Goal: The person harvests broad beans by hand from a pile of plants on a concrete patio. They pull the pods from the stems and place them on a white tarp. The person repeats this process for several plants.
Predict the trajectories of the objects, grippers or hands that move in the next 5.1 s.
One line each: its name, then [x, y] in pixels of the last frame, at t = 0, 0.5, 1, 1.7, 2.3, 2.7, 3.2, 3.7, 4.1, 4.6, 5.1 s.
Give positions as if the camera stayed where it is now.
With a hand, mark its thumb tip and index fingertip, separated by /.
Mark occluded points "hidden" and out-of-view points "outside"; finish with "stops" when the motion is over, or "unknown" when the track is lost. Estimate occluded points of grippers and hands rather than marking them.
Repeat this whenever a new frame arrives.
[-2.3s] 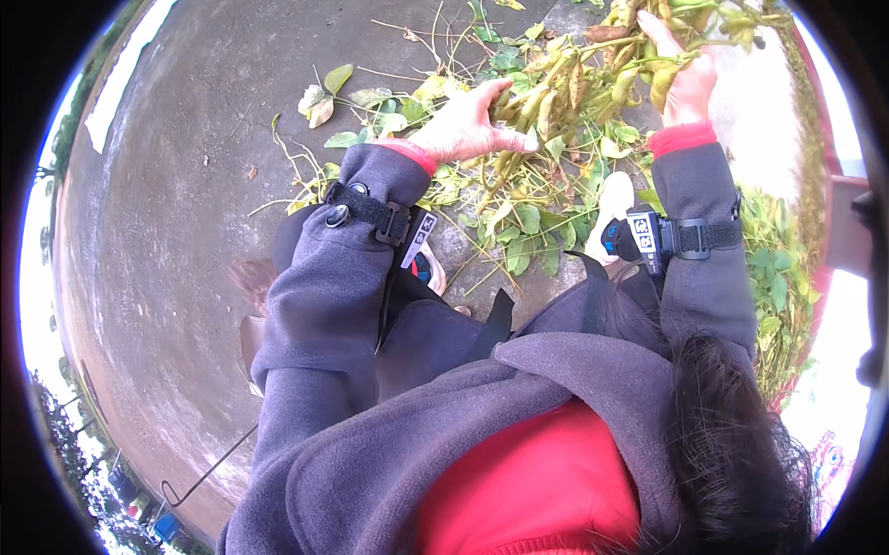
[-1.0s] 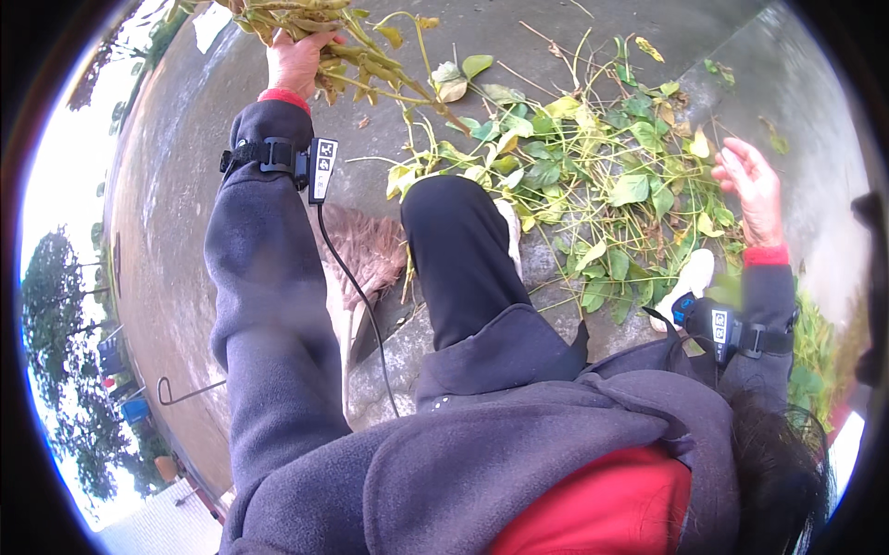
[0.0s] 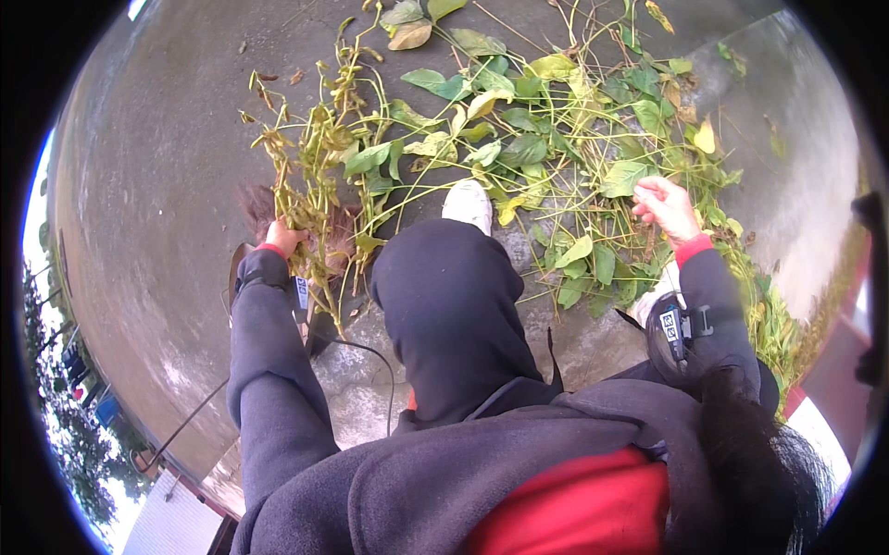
bunch of bean stalks with yellow-green pods: [308, 166] [339, 149] [343, 136] stops
thin bean stalk with a few pods: hidden hidden hidden [590, 129] [729, 137] [789, 171] [683, 82] [637, 58] [615, 27] [707, 50] [756, 182]
left hand: [307, 233]/[304, 221] [307, 232]/[299, 227] [320, 242]/[303, 232] [316, 232]/[298, 225] [549, 21]/outside [756, 215]/[751, 205] [716, 141]/[714, 134] [659, 86]/[664, 81] [622, 37]/[639, 35] [673, 131]/[700, 121] [711, 246]/[725, 238]
right hand: [638, 190]/[637, 186] [599, 174]/[594, 171] [596, 179]/[601, 164] [602, 187]/[603, 181] [742, 178]/[746, 183] [770, 221]/[767, 221] [726, 199]/[731, 196] [739, 181]/[739, 184] [777, 174]/[774, 175] [779, 163]/[787, 150] [765, 176]/[755, 167]

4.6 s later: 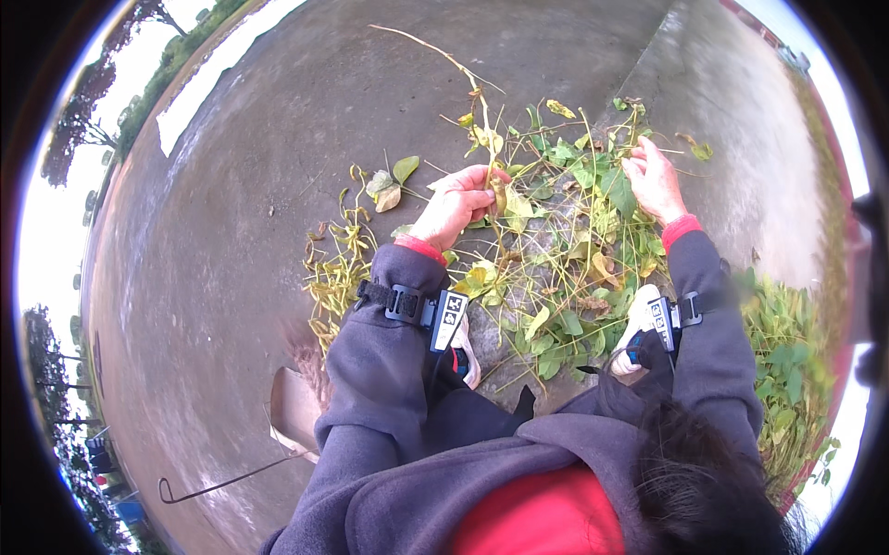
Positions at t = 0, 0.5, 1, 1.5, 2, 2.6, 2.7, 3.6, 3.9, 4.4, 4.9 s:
bunch of bean stalks with yellow-green pods: [335, 271] [335, 271] [335, 271] [335, 271] [335, 271] [335, 271] [335, 271] [335, 271] [335, 271] [321, 313] [328, 301]
thin bean stalk with a few pods: [488, 136] [568, 185] [558, 196] [541, 191] [521, 176] [476, 174] [477, 174] [475, 136] [484, 158] [478, 163] [493, 155]
left hand: [492, 195]/[509, 178] [538, 242]/[558, 234] [511, 228]/[527, 214] [489, 192]/[499, 180] [542, 196]/[551, 205] [517, 195]/[526, 202] [519, 196]/[527, 203] [315, 368]/[318, 369] [385, 412]/[371, 412] [387, 376]/[376, 371] [392, 375]/[382, 373]
right hand: [628, 159]/[636, 144] [587, 176]/[581, 177] [629, 168]/[611, 147] [626, 190]/[631, 187] [584, 203]/[575, 209] [543, 237]/[534, 247] [544, 237]/[534, 246] [563, 184]/[552, 179] [568, 192]/[559, 190] [552, 196]/[549, 195] [569, 196]/[566, 193]

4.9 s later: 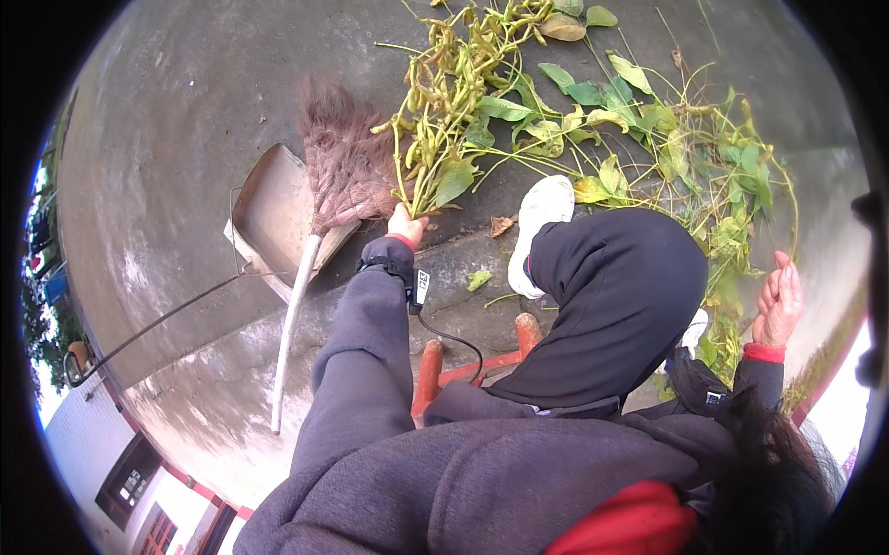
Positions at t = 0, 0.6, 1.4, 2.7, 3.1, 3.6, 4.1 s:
bunch of bean stalks with yellow-green pods: [447, 97] outside [850, 228] [809, 89] hidden hidden hidden
thin bean stalk with a few pods: [761, 150] [825, 223] [849, 280] [810, 217] [855, 213] hidden hidden
left hand: [427, 216]/[413, 206] [346, 119]/[338, 105] [801, 322]/[813, 296] [741, 183]/[738, 159] [793, 274]/[791, 230] unknown
right hand: [786, 267]/[778, 252] [805, 322]/[803, 306] [821, 284]/[821, 277] [783, 317]/[775, 309] [845, 255]/[837, 252] unknown

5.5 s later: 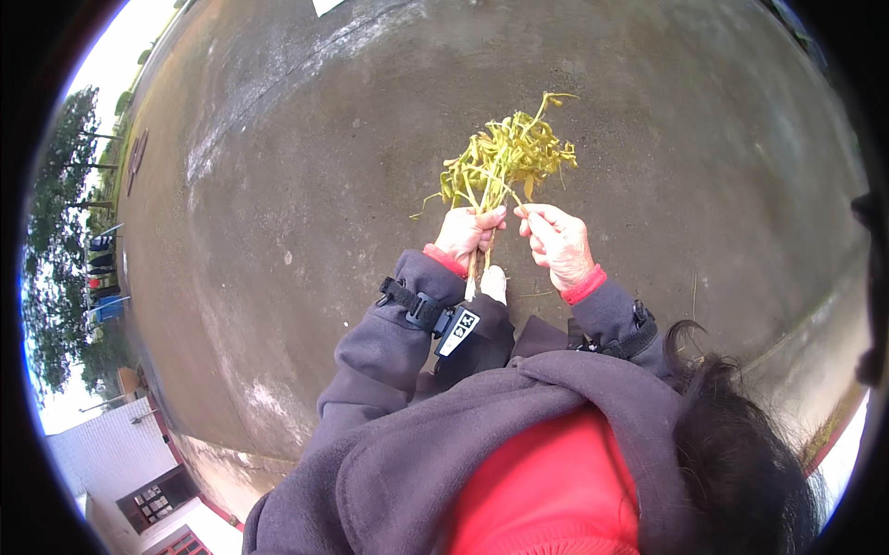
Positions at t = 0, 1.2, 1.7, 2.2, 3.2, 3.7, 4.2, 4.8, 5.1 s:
bunch of bean stalks with yellow-green pods: [497, 164] outside outside outside hidden hidden hidden outside outside
left hand: [500, 207]/[501, 217] outside outside outside unknown
right hand: [528, 223]/[519, 214] outside outside outside unknown

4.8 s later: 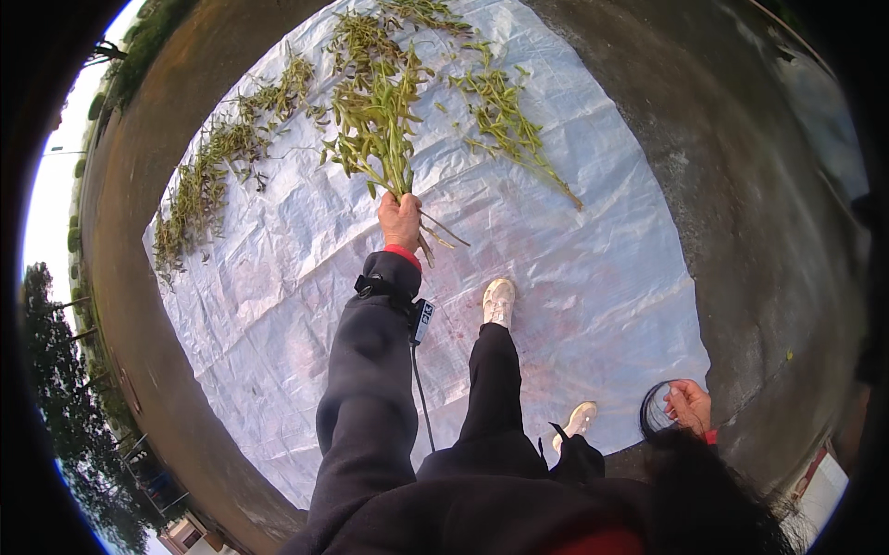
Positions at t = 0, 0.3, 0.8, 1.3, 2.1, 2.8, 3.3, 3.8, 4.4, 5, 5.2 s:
bunch of bean stalks with yellow-green pods: [378, 125] [431, 157] [383, 141] [417, 163] [449, 163] [449, 163] hidden hidden hidden hidden hidden
left hand: [410, 196]/[413, 200] [443, 222]/[447, 227] [403, 202]/[416, 211] [441, 212]/[449, 217] [404, 259]/[406, 263] [420, 313]/[418, 336] [734, 372]/[724, 383] [720, 535]/[717, 533] [684, 552]/[682, 550] outside outside
right hand: [676, 390]/[673, 387] [658, 386]/[656, 386] [637, 358]/[635, 359] [636, 370]/[634, 371] [635, 356]/[631, 356] [683, 525]/[681, 520] outside outside outside outside outside

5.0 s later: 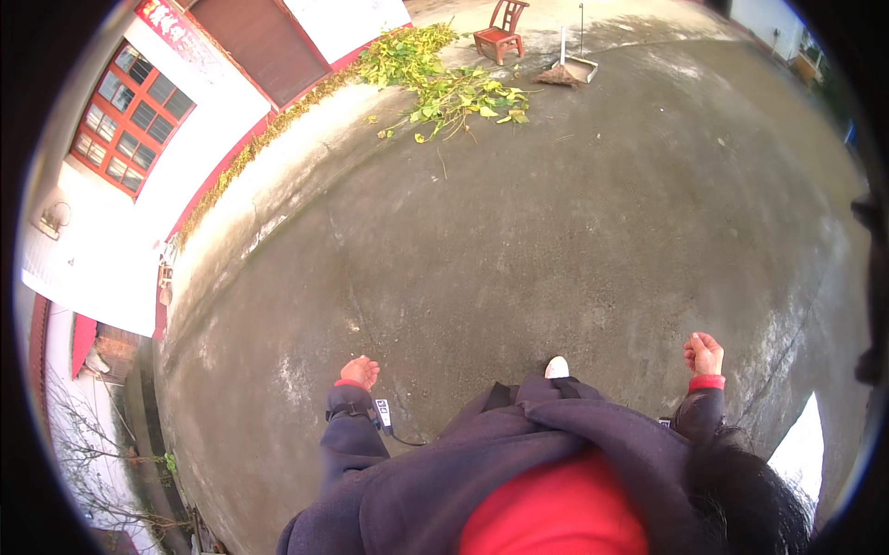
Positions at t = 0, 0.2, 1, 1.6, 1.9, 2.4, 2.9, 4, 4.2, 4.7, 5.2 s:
left hand: [360, 358]/[366, 361] [358, 368]/[365, 368] [405, 140]/[409, 141] [409, 122]/[412, 127] [417, 81]/[418, 84] [436, 63]/[435, 65] [411, 53]/[413, 55] [464, 39]/[466, 40] stops
right hand: [692, 331]/[689, 332] [673, 238]/[670, 240] [631, 88]/[630, 94] [564, 25]/[565, 29] [550, 13]/[551, 16] outside/[517, 1] outside [411, 40]/[413, 41] [415, 58]/[409, 61] [423, 71]/[421, 73] [421, 66]/[423, 66]

